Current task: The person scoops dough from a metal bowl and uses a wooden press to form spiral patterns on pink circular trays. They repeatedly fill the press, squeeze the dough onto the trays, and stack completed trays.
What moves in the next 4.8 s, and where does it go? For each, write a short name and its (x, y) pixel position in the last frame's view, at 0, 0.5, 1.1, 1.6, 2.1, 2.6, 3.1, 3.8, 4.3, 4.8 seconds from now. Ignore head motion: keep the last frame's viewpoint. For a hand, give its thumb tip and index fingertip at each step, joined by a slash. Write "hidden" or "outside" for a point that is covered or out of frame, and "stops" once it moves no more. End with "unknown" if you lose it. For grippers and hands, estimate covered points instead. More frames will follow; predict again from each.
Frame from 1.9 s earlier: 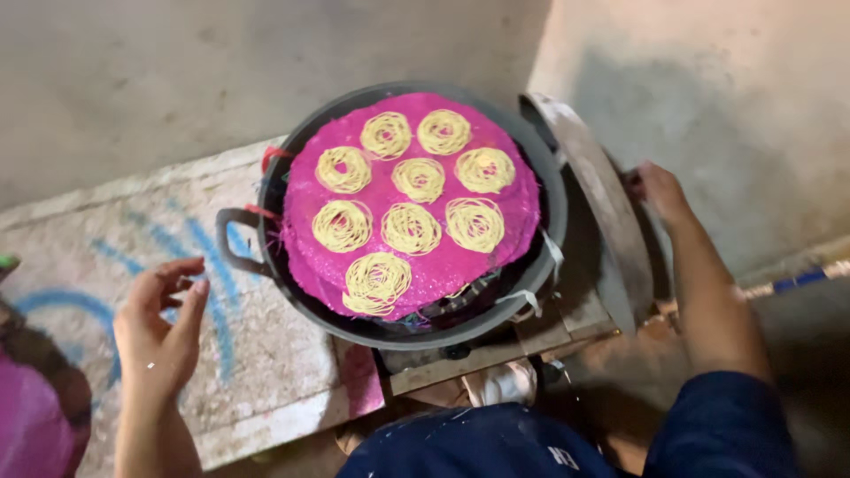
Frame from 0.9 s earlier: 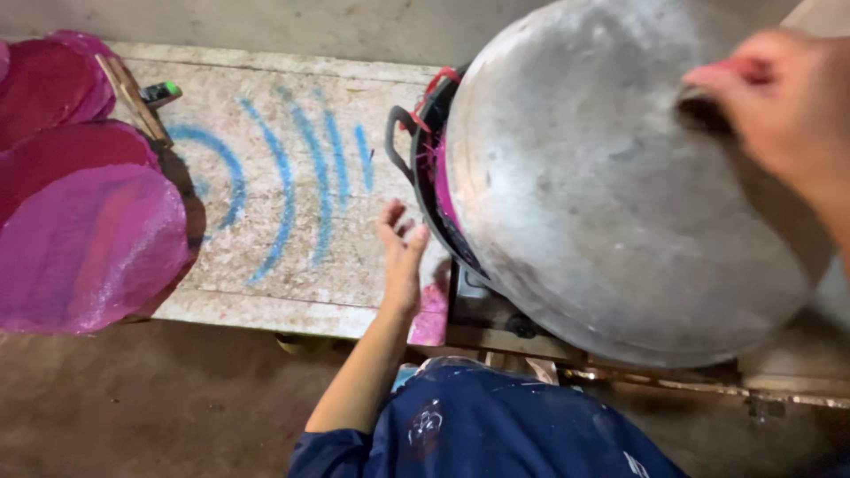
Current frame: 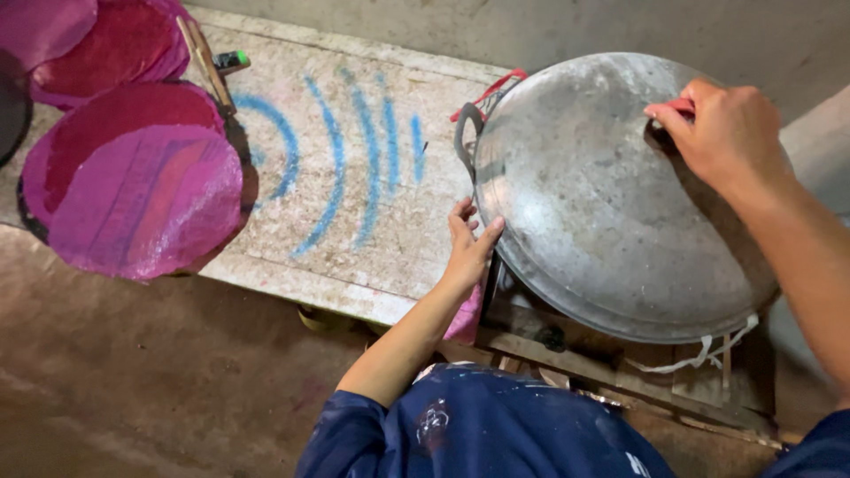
large metal lid: (624, 197) (607, 203) hidden hidden hidden hidden hidden hidden hidden hidden
round pink mesh sheet: (146, 200) (146, 200) (146, 200) (83, 179) outside outside stops
wooden press handle with plunger: (198, 64) (198, 64) (198, 64) (198, 64) (198, 64) (171, 48) outside outside outside outside
wooden press handle with green-tipped barrel: (216, 62) (216, 62) (216, 62) (216, 62) (216, 62) (188, 50) outside outside outside outside
left hand: (499, 224)/(466, 201) (444, 251)/(428, 228) (99, 348)/(99, 335) outside outside outside outside outside outside outside
right hand: (654, 115)/(690, 120) (662, 164)/(659, 137) (119, 239)/(113, 212) (98, 184)/(95, 152) (65, 135)/(65, 108) (151, 44)/(175, 30) outside outside outside outside

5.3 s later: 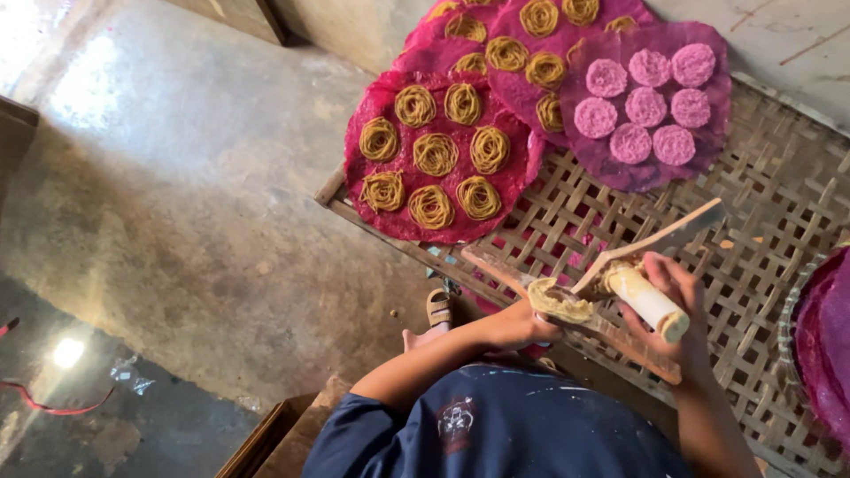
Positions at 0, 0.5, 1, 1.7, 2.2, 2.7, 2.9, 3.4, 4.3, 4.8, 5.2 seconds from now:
wooden press handle with plunger: (630, 262) (661, 290) outside outside outside outside outside outside outside outside outside
wooden press handle with green-tipped barrel: (563, 308) (584, 326) (715, 433) outside outside outside outside outside outside outside outside
left hand: (561, 335)/(583, 312) (580, 358)/(609, 333) (705, 475)/(711, 477) outside outside outside outside outside outside outside outside
right hand: (622, 302)/(652, 258) (656, 322)/(678, 294) outside outside outside outside outside outside outside outside outside

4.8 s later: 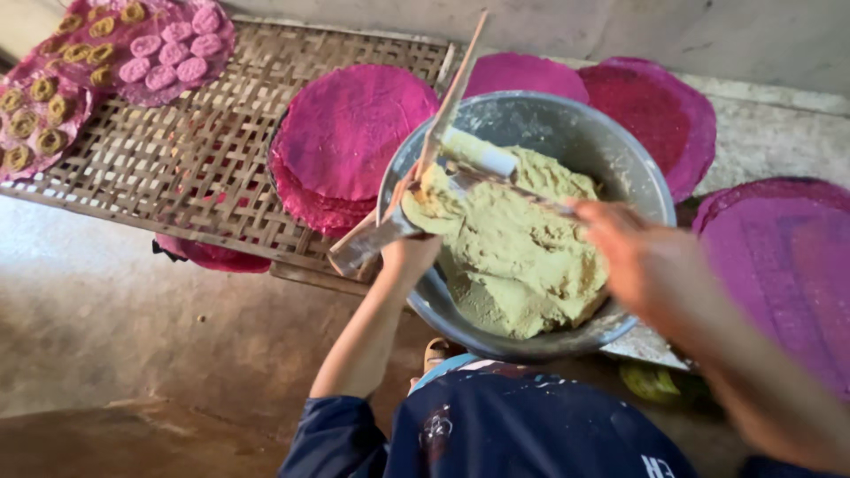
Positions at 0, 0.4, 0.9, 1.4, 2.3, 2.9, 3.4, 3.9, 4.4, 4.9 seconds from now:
wooden press handle with plunger: (436, 139) (449, 116) (475, 137) (470, 160) (444, 166) (435, 120) (429, 101) (390, 96) (662, 221) (621, 355)
wooden press handle with green-tipped barrel: (412, 219) (432, 218) (448, 223) (426, 215) (411, 232) (407, 209) (429, 207) (396, 174) (541, 280) (547, 324)
thin wooden stick: (538, 199) (545, 229) (542, 213) (550, 211) (530, 208) (513, 177) (508, 202) (515, 231) (494, 232) (494, 232)
left hand: (461, 214)/(432, 167) (466, 204)/(446, 155) (452, 187)/(450, 144) (470, 228)/(450, 190) (448, 233)/(444, 194) (443, 189)/(421, 147) (442, 194)/(437, 149) (432, 188)/(414, 162) (571, 324)/(578, 298) (606, 364)/(615, 332)
right hand: (592, 242)/(564, 206) (548, 251)/(536, 218) (569, 217)/(559, 205) (580, 222)/(567, 209) (567, 228)/(554, 217) (554, 207)/(529, 173) (519, 229)/(507, 198) (538, 250)/(522, 223) (639, 260)/(671, 181) (672, 374)/(677, 352)

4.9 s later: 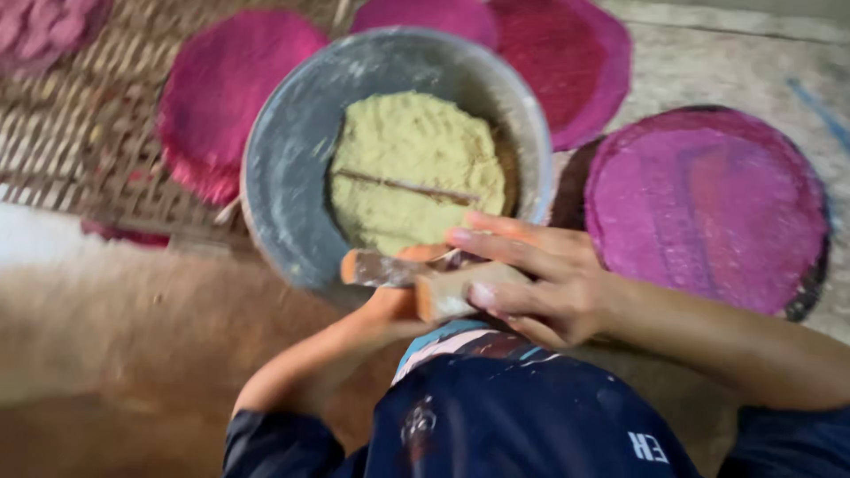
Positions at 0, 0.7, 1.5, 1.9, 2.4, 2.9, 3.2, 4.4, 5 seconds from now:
wooden press handle with plunger: (471, 292) outside outside (832, 211) outside outside (836, 182) outside (829, 221)
wooden press handle with green-tipped barrel: (396, 271) (774, 162) (828, 242) (777, 240) (802, 227) (797, 216) (777, 207) (797, 172) (767, 251)
left hand: (481, 303)/(488, 270) (737, 229)/(702, 114) (768, 173)/(783, 128) (696, 153)/(718, 137) (707, 135)/(737, 118) (711, 119)/(749, 109) (660, 121)/(722, 133) (756, 189)/(758, 134) (730, 174)/(808, 107)
right hand: (496, 303)/(476, 280) outside/(818, 240) outside outside/(842, 290) outside outside outside outside/(808, 242) outside/(849, 295)

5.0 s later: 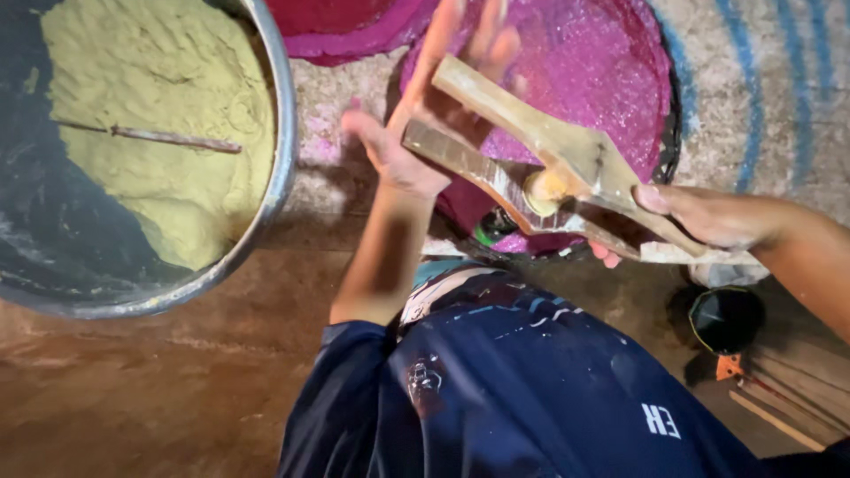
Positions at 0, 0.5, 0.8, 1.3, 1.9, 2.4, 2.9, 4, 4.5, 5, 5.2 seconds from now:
wooden press handle with plunger: (584, 159) (541, 154) (532, 147) (539, 152) (563, 119) (611, 74) (547, 108) (501, 71) (515, 60) (525, 55) (560, 35)
wooden press handle with green-tipped barrel: (529, 197) (507, 190) (495, 179) (501, 183) (526, 148) (559, 101) (509, 143) (473, 106) (486, 96) (492, 82) (521, 64)
left hand: (375, 140)/(470, 35) (379, 71)/(411, 83) (356, 55)/(396, 71) (352, 56)/(401, 72) (460, 102)/(488, 107) (435, 125)/(402, 75) (384, 86)/(417, 44) outside/(382, 12) outside (448, 120)/(446, 72) (418, 142)/(435, 114)
right hand: (644, 188)/(604, 237) (593, 173)/(593, 224) (586, 171)/(594, 222) (590, 173)/(596, 222) (618, 146)/(610, 180) (664, 121)/(619, 157) (610, 136)/(589, 190) (551, 93)/(560, 132) (566, 82)/(568, 117) (572, 84)/(563, 102) (612, 69)/(596, 107)

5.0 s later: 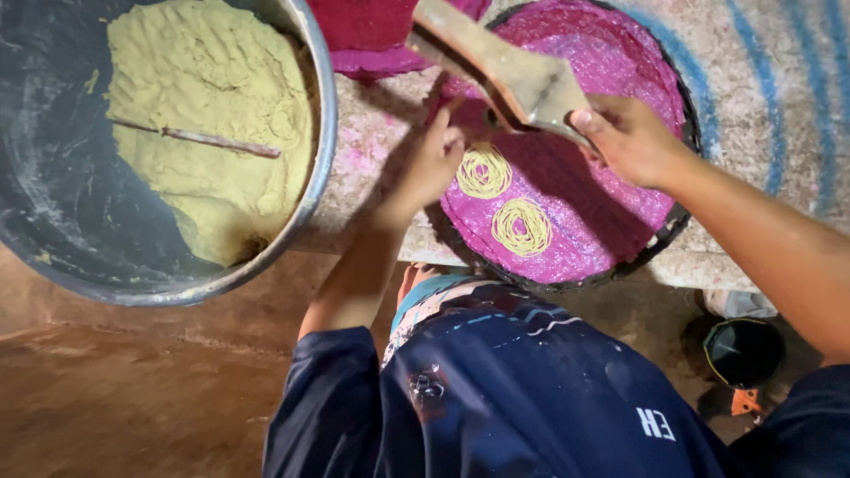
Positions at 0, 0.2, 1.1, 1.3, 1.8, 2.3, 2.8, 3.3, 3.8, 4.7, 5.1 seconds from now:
round pink mesh sheet: (560, 157) (550, 152) (528, 151) stops
round black tray lined with red and pink mesh: (566, 146) (556, 141) (533, 139) stops
wooden press handle with plunger: (534, 86) (567, 69) (507, 89) (481, 88) (490, 88) (508, 78) (517, 47) (626, 47) (650, 82) (200, 304) outside
wooden press handle with green-tipped barrel: (502, 110) (529, 95) (485, 123) (463, 119) (470, 122) (488, 113) (489, 78) (590, 72) (603, 116) (61, 298) (4, 236)
left hand: (460, 143)/(460, 99) (430, 163)/(447, 138) (372, 19)/(400, 25) (364, 18)/(386, 38) (367, 12)/(383, 39) (386, 5)/(400, 33) (436, 44)/(478, 56) (462, 146)/(467, 124) (333, 169)/(278, 74) (73, 301)/(97, 269) (39, 243)/(45, 217)
right hand: (578, 115)/(570, 131) (616, 103)/(602, 138) (557, 101)/(565, 147) (531, 96)/(538, 127) (536, 87)/(554, 131) (557, 81)/(571, 120) (568, 60)/(568, 82) (661, 105)/(614, 134) (655, 195)/(622, 174) (211, 264)/(198, 247) outside

